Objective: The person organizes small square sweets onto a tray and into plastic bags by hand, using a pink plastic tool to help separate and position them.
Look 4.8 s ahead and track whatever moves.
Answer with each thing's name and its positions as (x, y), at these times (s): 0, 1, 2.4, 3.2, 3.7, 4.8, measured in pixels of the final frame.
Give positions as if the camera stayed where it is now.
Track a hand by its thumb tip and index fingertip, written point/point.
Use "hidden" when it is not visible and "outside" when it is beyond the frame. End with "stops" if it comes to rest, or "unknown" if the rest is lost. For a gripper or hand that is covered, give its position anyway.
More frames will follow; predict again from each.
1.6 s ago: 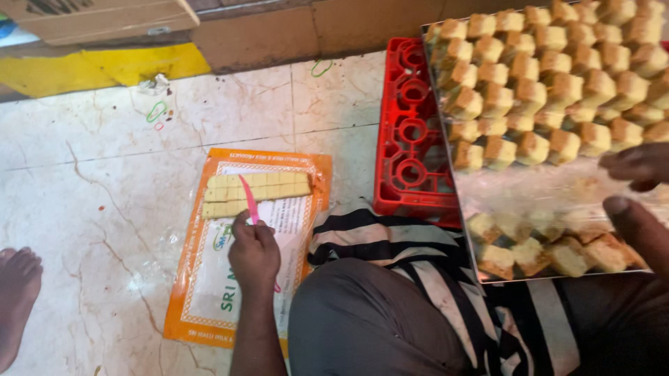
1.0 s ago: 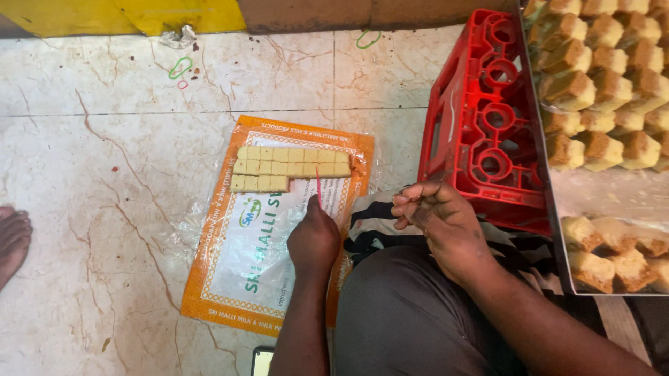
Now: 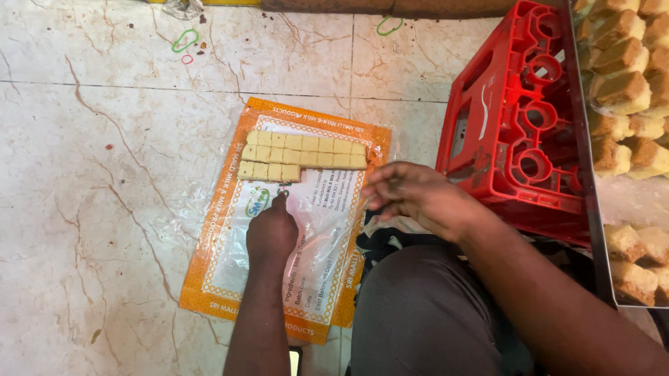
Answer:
pink plastic knife: (282, 193) (269, 212) (249, 227) stops
small square yellow sweet: (291, 173) (291, 172) (295, 219) (294, 205) (293, 195) (295, 201)
left hand: (285, 212)/(282, 193) (270, 226)/(267, 215) (254, 219)/(250, 218) stops
right hand: (383, 188)/(372, 183) (302, 201)/(306, 172) (302, 233)/(295, 216) (328, 211)/(305, 204) (309, 208)/(290, 190) (311, 215)/(294, 192)

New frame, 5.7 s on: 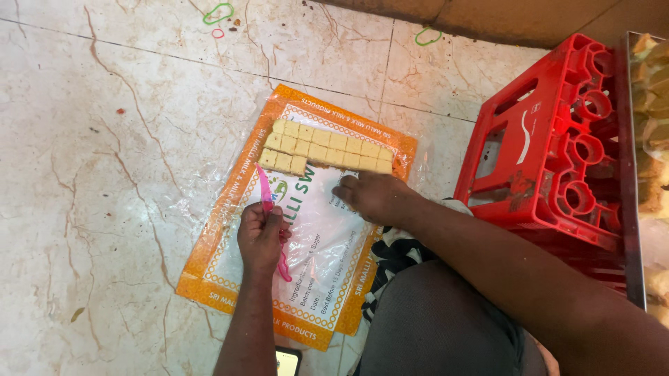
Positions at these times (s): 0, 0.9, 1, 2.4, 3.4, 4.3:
pink plastic knife: (271, 214) (376, 165) (394, 156) (488, 180) (480, 181) (353, 202)
right hand: (357, 206)/(341, 189) outside outside outside outside outside

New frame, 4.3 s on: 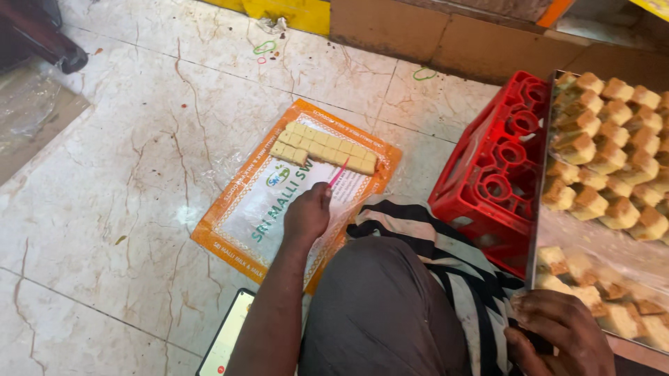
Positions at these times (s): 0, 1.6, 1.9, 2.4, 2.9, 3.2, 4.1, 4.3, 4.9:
pink plastic knife: (330, 184) (229, 182) (232, 182) (245, 153) (261, 117) (389, 65) (482, 85) stops
short strip of yellow sweets: (290, 154) (287, 161) (287, 168) (279, 158) (499, 242) (626, 195) (607, 198) stops
left hand: (326, 192)/(323, 188) (234, 181)/(227, 177) (235, 181)/(228, 179) unknown
right hand: (507, 328)/(526, 317) (279, 172)/(277, 147) (274, 177)/(280, 149) (264, 138)/(276, 142) (529, 270)/(500, 214) (633, 221)/(618, 177) (636, 214)/(654, 175) (632, 209)/(644, 182) (641, 218)/(667, 177)

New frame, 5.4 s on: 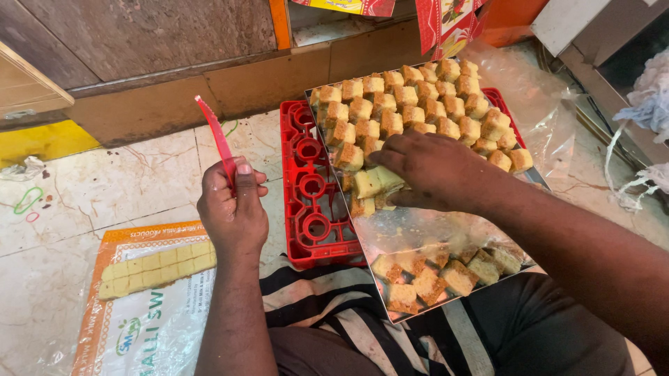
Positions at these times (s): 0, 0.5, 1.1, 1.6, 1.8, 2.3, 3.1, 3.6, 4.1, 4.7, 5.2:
pink plastic knife: (228, 164) (233, 164) (229, 167) (231, 167) (228, 168) (249, 172) (244, 191) (185, 218) (167, 341) (162, 258) (170, 263)
left hand: (244, 165)/(246, 165) (248, 164)/(249, 164) (244, 167)/(246, 166) (246, 167)/(247, 166) (242, 164)/(243, 164) (263, 175)/(259, 179) (253, 197)/(243, 193) (197, 228)/(186, 216) (172, 352)/(167, 344) (163, 262)/(174, 254) (172, 268)/(183, 261)
right hand: (392, 202)/(373, 157) (371, 201)/(366, 163) (367, 205)/(361, 168) (419, 179)/(401, 156) (456, 151)/(458, 130) (468, 247)/(466, 216) (476, 250)/(467, 231) (467, 312)/(472, 290) (251, 292)/(242, 265) (236, 283)/(237, 256) (236, 283)/(236, 258)

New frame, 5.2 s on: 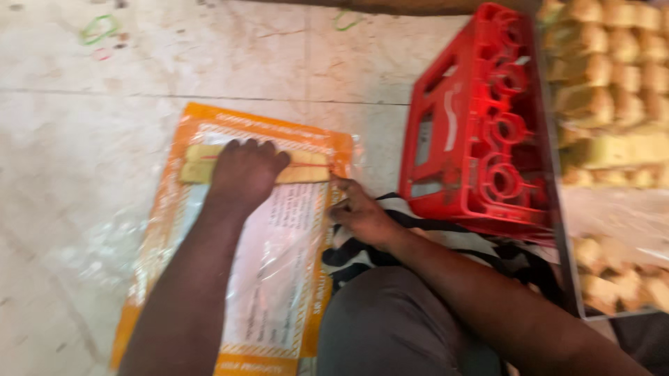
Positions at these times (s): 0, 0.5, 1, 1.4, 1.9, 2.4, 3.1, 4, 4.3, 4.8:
pink plastic knife: (267, 162) (275, 157) (268, 158) (261, 154) (194, 153) (139, 159) (241, 242) (314, 202) (312, 202) (317, 209)
left hand: (269, 169)/(279, 164) (271, 165)/(278, 158) (270, 163)/(279, 159) (264, 160)/(268, 157) (203, 159)/(204, 159) (162, 163)/(162, 161) (246, 252)/(234, 231) (321, 223)/(308, 204) (319, 221)/(306, 205) (317, 229)/(317, 207)
right hand: (330, 212)/(330, 183) (333, 208)/(337, 178) (329, 208)/(332, 183) (328, 210)/(330, 183) (327, 210)/(329, 182) (325, 211)/(329, 184) (337, 206)/(337, 186) (331, 203)/(334, 175) (330, 203)/(335, 173) (331, 201)/(336, 167)

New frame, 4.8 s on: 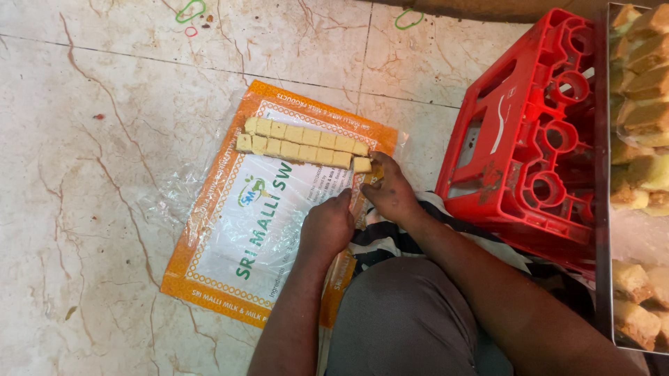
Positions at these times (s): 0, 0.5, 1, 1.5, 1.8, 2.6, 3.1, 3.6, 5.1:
pink plastic knife: (349, 191) (325, 207) (313, 193) (578, 101) (532, 112) (543, 104) stops
small square yellow sweet: (363, 165) (366, 164) outside outside outside outside outside outside outside
left hand: (346, 210)/(349, 190) (323, 221)/(320, 203) (314, 209)/(308, 190) (588, 119)/(585, 69) (540, 126)/(535, 84) (546, 123)/(547, 79) (541, 123)/(544, 81) (543, 126)/(545, 85) (545, 123)/(546, 80)
right hand: (364, 188)/(376, 156) (364, 174)/(375, 158) outside outside outside outside outside outside outside

